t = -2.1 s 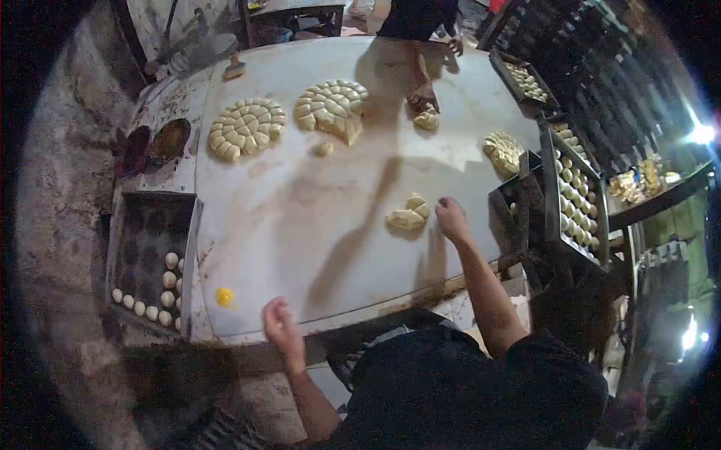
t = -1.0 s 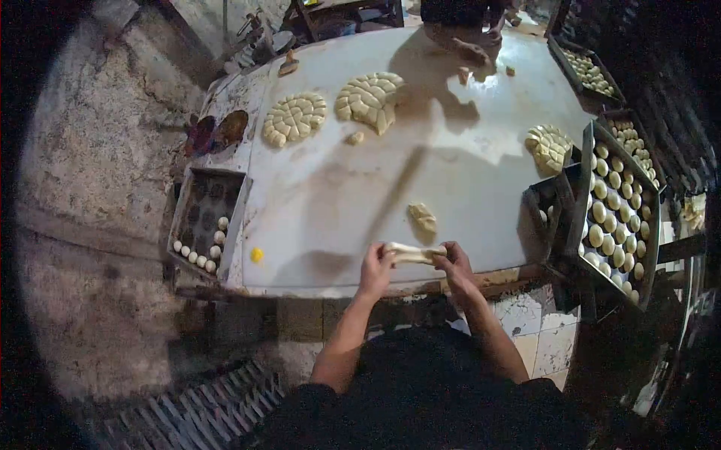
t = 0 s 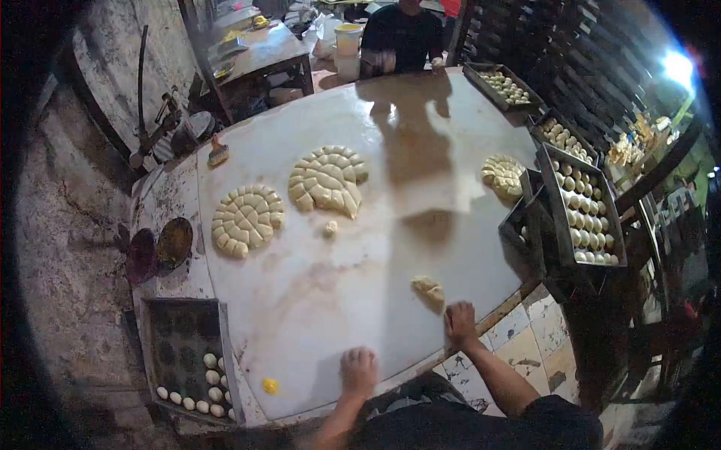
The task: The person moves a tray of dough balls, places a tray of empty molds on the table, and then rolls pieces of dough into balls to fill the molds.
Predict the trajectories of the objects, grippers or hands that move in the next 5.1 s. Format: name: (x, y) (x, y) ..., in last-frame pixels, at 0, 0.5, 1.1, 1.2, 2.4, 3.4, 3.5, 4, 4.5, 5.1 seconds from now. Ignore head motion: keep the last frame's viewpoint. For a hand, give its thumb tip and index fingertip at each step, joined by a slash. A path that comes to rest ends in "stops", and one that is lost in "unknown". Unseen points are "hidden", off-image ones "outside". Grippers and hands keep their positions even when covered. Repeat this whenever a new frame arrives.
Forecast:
pale dough ball: (359, 360) (364, 367) (337, 354) (345, 339) (307, 419) (204, 343) stops
pale dough ball: (457, 318) (473, 311) (476, 278) (460, 279) (382, 356) (220, 347) stops
pale dough ball: hidden hidden hidden hidden hidden hidden hidden hidden (414, 359) (332, 371)
pale dough ball: (428, 290) (428, 290) (428, 290) (428, 290) (428, 290) (428, 290) (428, 290) (426, 285) (411, 341) (439, 334)
left hand: (371, 355)/(366, 352) (371, 356)/(367, 355) (351, 344)/(348, 345) (354, 327)/(351, 329) (314, 419)/(298, 417) (205, 362)/(202, 354) (207, 355)/(204, 345) (371, 372)/(367, 362) (420, 365)/(413, 359) (339, 361)/(327, 355)
right hand: (450, 309)/(454, 305) (463, 310)/(464, 305) (465, 287)/(466, 282) (454, 280)/(455, 277) (388, 370)/(370, 359) (223, 358)/(213, 348) (255, 359)/(242, 352) (431, 285)/(433, 276) (423, 344)/(414, 330) (435, 338)/(434, 330)

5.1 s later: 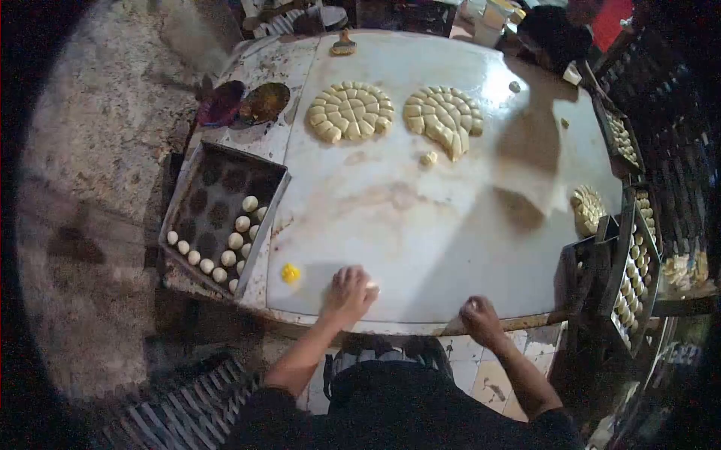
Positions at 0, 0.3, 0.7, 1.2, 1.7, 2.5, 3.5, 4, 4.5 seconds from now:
pale dough ball: (363, 288) (398, 294) (398, 262) (405, 270) (395, 294) (246, 298) (258, 183) stops
pale dough ball: (471, 308) (439, 293) (468, 272) (471, 284) (488, 304) (396, 287) (271, 194) stops
left hand: (375, 282)/(367, 270) (409, 294)/(408, 284) (409, 268)/(408, 262) (416, 272)/(414, 265) (405, 286)/(402, 284) (250, 291)/(245, 285) (256, 191)/(257, 179) (342, 340)/(339, 331) (292, 301)/(288, 291)
right hand: (467, 309)/(470, 302) (435, 285)/(438, 279) (461, 266)/(464, 265) (465, 278)/(469, 276) (481, 303)/(482, 294) (390, 294)/(384, 280) (306, 235)/(302, 210) (422, 309)/(417, 286) (415, 293)/(424, 267)

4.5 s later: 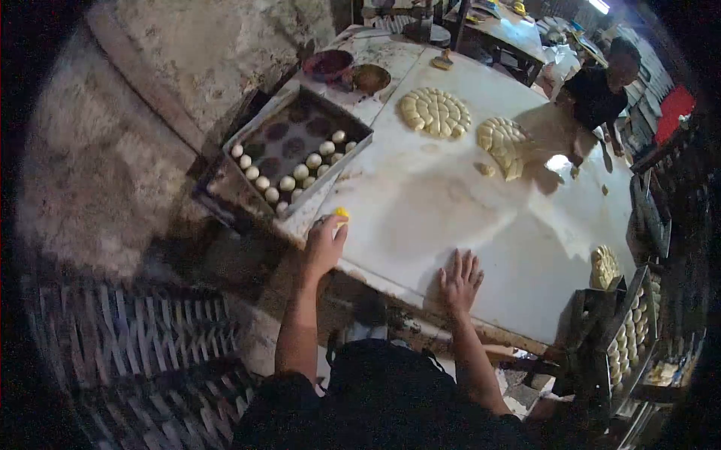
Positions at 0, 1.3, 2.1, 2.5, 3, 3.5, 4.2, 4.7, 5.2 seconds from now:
pale dough ball: hidden (428, 305) (405, 258) (406, 213) (415, 212) (435, 217) (421, 273) (341, 313) (251, 250)
pale dough ball: hidden hidden (469, 360) (491, 264) (496, 263) (493, 260) (479, 304) (432, 276) (319, 190)
left hand: (344, 226)/(343, 218) (438, 306)/(429, 302) (409, 241)/(409, 250) (426, 223)/(421, 219) (428, 218)/(424, 215) (446, 223)/(445, 219) (434, 276)/(433, 270) (351, 313)/(338, 300) (252, 244)/(250, 240)
right hand: (443, 272)/(459, 251) (442, 301)/(438, 299) (472, 350)/(470, 351) (478, 259)/(483, 258) (491, 251)/(494, 253) (488, 250)/(491, 251) (469, 303)/(473, 296) (436, 278)/(437, 264) (315, 196)/(319, 185)

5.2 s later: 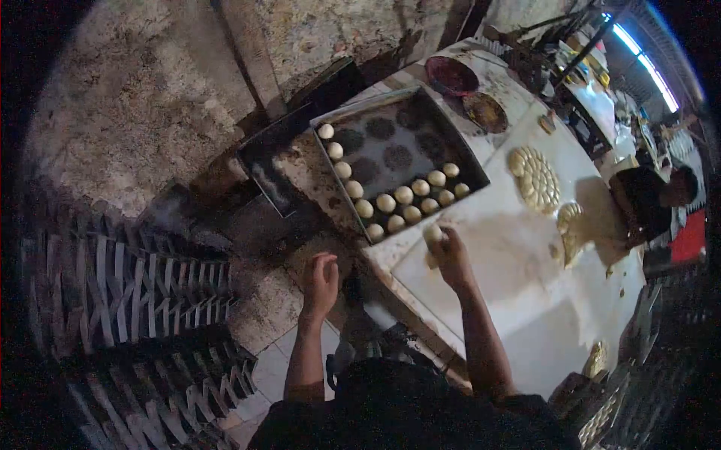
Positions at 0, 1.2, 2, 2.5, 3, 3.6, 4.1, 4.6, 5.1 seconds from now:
pale dough ball: (327, 270) (366, 162) stops
pale dough ball: (434, 235) (374, 180) stops
pale dough ball: hidden hidden hidden (387, 349) (388, 367) (485, 325) (484, 314) (500, 308) (508, 300)
pale dough ball: hidden hidden (544, 239) (398, 362) (396, 381) (537, 383) (545, 367) (557, 353) (552, 347)
left hand: (331, 265)/(328, 258) (448, 270)/(459, 260) (441, 340)/(433, 332) (388, 344)/(378, 335) (386, 353)/(387, 351) (482, 327)/(479, 318) (483, 316)/(484, 312) (498, 311)/(499, 307) (503, 308)/(507, 305)
right hand: (431, 243)/(435, 231) (508, 319)/(507, 318) (538, 239)/(536, 241) (391, 345)/(389, 341) (384, 363)/(389, 364) (527, 373)/(530, 372) (526, 362)/(531, 360) (539, 349)/(543, 347) (533, 347)/(538, 342)

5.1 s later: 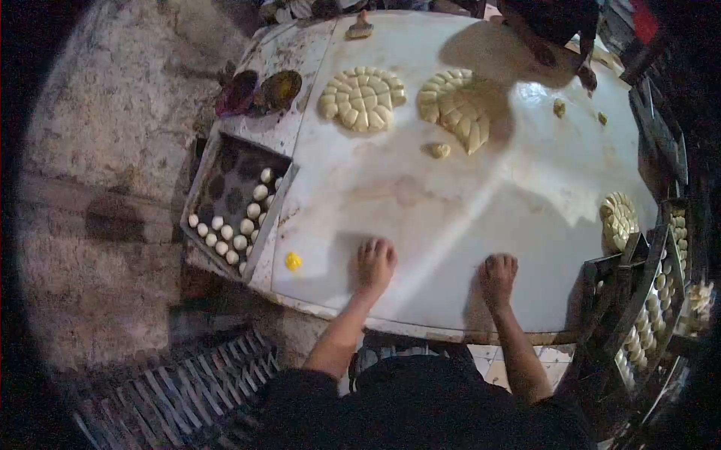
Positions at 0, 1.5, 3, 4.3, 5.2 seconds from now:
pale dough ball: (376, 254) (310, 355) (444, 323) (364, 288) (390, 307)
pale dough ball: (497, 269) (466, 303) (491, 328) (477, 323) (472, 310)
small dough scrap: (439, 150) (360, 263) hidden (434, 239) (434, 239)
left hand: (395, 259)/(394, 255) (308, 337)/(315, 345) (487, 324)/(484, 322) (382, 295)/(379, 285) (401, 303)/(398, 297)
right hand: (480, 274)/(482, 267) (353, 264)/(359, 256) (493, 346)/(504, 331) (465, 317)/(469, 312) (464, 312)/(465, 306)

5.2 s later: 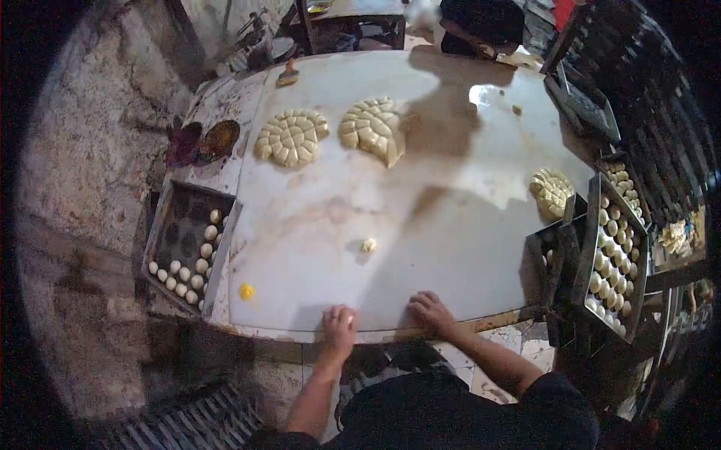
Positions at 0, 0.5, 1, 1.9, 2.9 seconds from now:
pale dough ball: (342, 319) (336, 317) (317, 324) (348, 304) (347, 317)
pale dough ball: (422, 306) (420, 306) (320, 336) (431, 312) (429, 301)
left hand: (351, 312)/(347, 307) (348, 315)/(345, 309) (313, 309)/(323, 319) (358, 305)/(353, 298) (357, 310)/(354, 307)
right hand: (414, 309)/(413, 302) (409, 308)/(410, 297) (309, 341)/(316, 325) (413, 313)/(418, 304) (420, 306)/(415, 296)

